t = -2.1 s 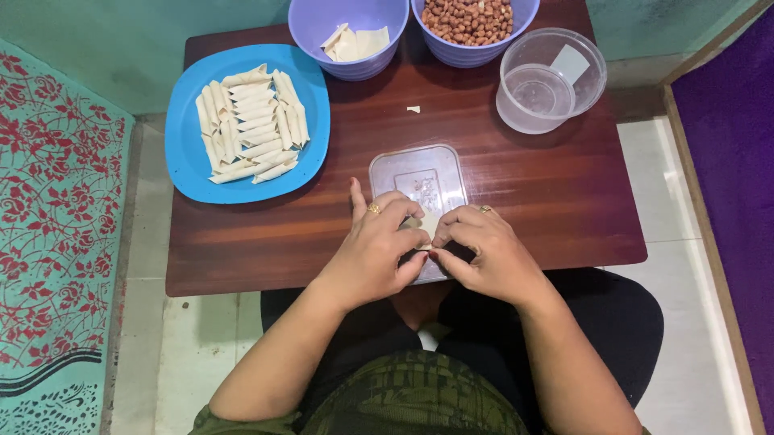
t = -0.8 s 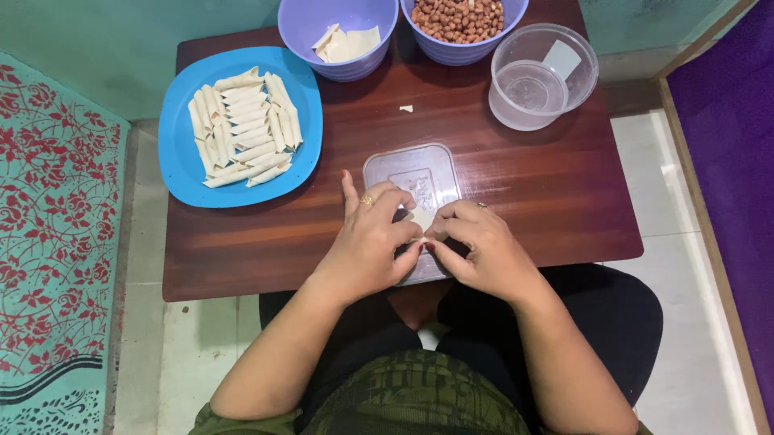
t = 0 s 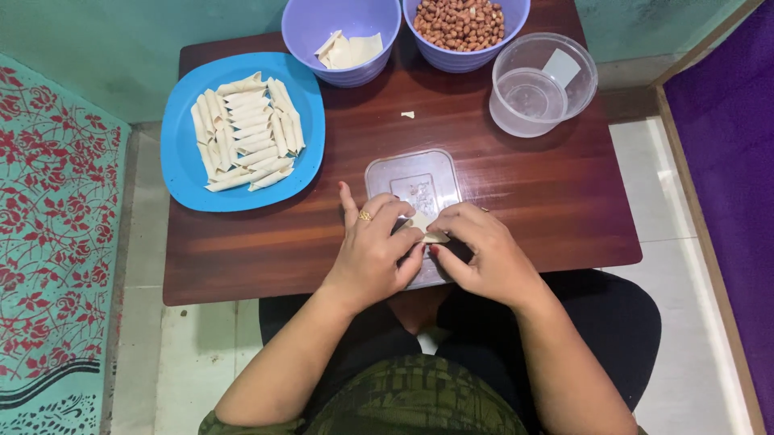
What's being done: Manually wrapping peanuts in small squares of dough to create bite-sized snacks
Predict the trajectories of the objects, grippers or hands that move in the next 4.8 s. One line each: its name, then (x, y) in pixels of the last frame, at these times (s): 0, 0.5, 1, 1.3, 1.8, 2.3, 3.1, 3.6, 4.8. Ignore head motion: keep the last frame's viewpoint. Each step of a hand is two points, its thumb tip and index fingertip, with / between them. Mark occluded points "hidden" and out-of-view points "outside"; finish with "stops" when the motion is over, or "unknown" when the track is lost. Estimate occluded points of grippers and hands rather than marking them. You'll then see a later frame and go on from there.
small dough wrapper: (423, 228) (418, 225) (424, 228) (423, 227) (423, 225) (424, 228) (427, 229) (420, 267) (358, 191)
clear rectangular plastic lid: (415, 213) (415, 213) (415, 213) (415, 213) (415, 213) (415, 213) (415, 213) (409, 255) (501, 112)
clear round water container: (542, 85) (542, 85) (542, 85) (533, 80) (491, 126) (497, 129) (509, 112) stops
left hand: (423, 243)/(418, 238) (422, 240)/(416, 237) (421, 241)/(413, 244) (422, 240)/(415, 245) (422, 238)/(418, 242) (423, 245)/(419, 241) (421, 244)/(409, 246) (410, 278)/(396, 277) (348, 194)/(345, 198)
right hand: (433, 247)/(430, 233) (432, 246)/(429, 236) (566, 75)/(538, 101) (536, 81)/(545, 110) (480, 191)/(474, 145) (493, 181)/(506, 174) (445, 311)/(429, 313) (443, 302)/(433, 315) (503, 205)/(502, 218)

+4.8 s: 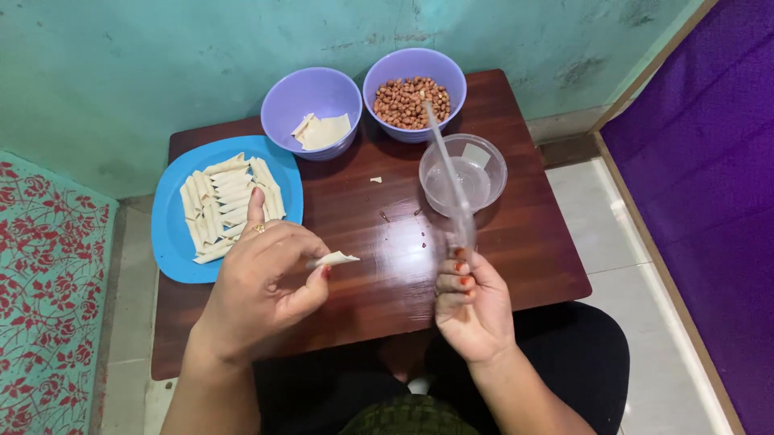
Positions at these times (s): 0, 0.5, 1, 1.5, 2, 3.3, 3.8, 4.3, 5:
small dough wrapper: (333, 259) (330, 249) (300, 256) (325, 262) (270, 275) (370, 315) (379, 288) stops
clear rectangular plastic lid: (450, 179) (449, 177) (489, 170) (487, 160) (387, 235) (362, 283) (375, 276) stops
clear round water container: (463, 175) (463, 175) (463, 175) (463, 175) (463, 175) (475, 170) (482, 155) stops
left hand: (325, 261)/(322, 266) (319, 255)/(317, 258) (290, 263)/(291, 264) (317, 267)/(315, 268) (261, 277)/(255, 287) (367, 320)/(365, 316) (378, 295)/(375, 285) (376, 296)/(374, 295) (373, 302)/(374, 291)
right hand: (465, 253)/(465, 265) (468, 251)/(465, 251) (488, 250)/(496, 271) (490, 240)/(499, 261) (434, 278)/(430, 310) (453, 240)/(431, 204) (483, 239)/(453, 216) (475, 253)/(449, 223) (431, 284)/(372, 281)

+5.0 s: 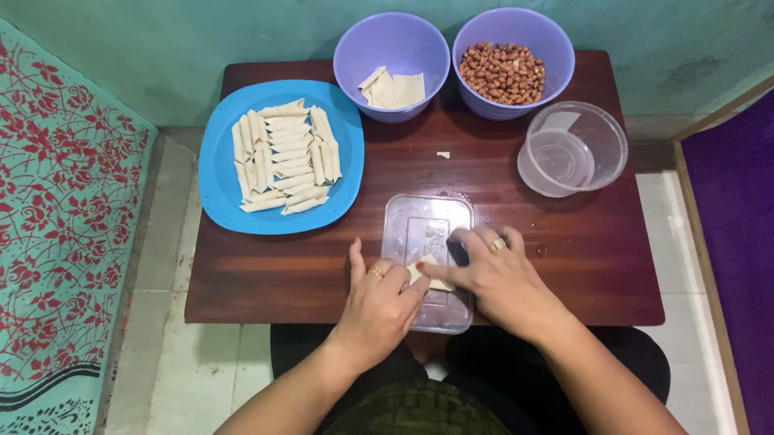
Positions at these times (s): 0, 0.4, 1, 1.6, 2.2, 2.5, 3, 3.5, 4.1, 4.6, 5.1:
right hand: (482, 279)/(419, 264) (465, 275)/(415, 263) (571, 309)/(539, 253) (477, 279)/(421, 265) (467, 283)/(419, 267) (491, 280)/(424, 267) (473, 280)/(462, 251) (443, 308)/(438, 281) (437, 293)/(438, 282) (442, 290)/(440, 280) (440, 285)/(437, 274)

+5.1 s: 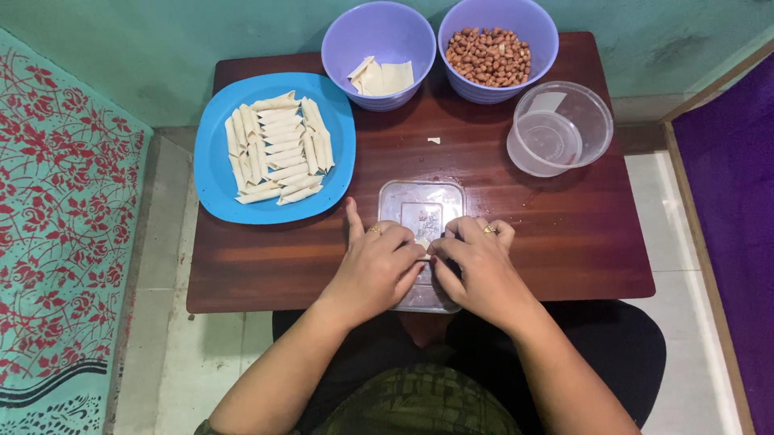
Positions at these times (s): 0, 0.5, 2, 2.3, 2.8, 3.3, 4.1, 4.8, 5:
small dough wrapper: (424, 251) (427, 247) (434, 229) (431, 231) (439, 265) (439, 256) (437, 231) (424, 216) (425, 210)
left hand: (422, 263)/(421, 255) (423, 252)/(423, 246) (432, 240)/(420, 227) (425, 233)/(419, 227) (426, 266)/(427, 264) (452, 288)/(433, 247) (436, 245)/(426, 197) (420, 260)/(430, 224) (421, 253)/(432, 216)
right hand: (437, 266)/(434, 256) (437, 259)/(437, 250) (467, 249)/(445, 227) (472, 248)/(449, 228) (480, 247)/(456, 233) (478, 254)/(455, 239) (475, 256)/(450, 232) (458, 256)/(438, 220) (456, 254)/(435, 217)

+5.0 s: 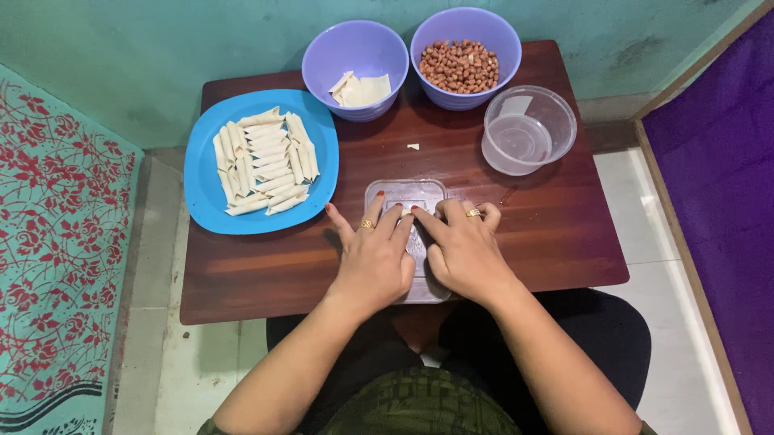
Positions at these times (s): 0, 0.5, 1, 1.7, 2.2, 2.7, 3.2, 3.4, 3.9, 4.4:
small dough wrapper: (405, 211) (417, 205) (406, 243) (398, 225) (406, 211) (408, 232) (405, 218) (406, 217) (414, 208) (408, 228)
left hand: (403, 253)/(412, 217) (404, 209)/(407, 203) (400, 249)/(403, 240) (393, 232)/(393, 228) (395, 217)/(394, 211) (402, 242)/(400, 231) (401, 233)/(401, 221) (400, 226)/(401, 215) (403, 213)/(405, 206) (402, 230)/(402, 229)
right hand: (438, 252)/(416, 218) (454, 241)/(431, 204) (428, 284)/(415, 247) (418, 262)/(407, 227) (436, 242)/(421, 207) (429, 275)/(415, 239) (425, 257)/(412, 218) (429, 254)/(415, 220) (439, 240)/(427, 202) (433, 253)/(416, 235)

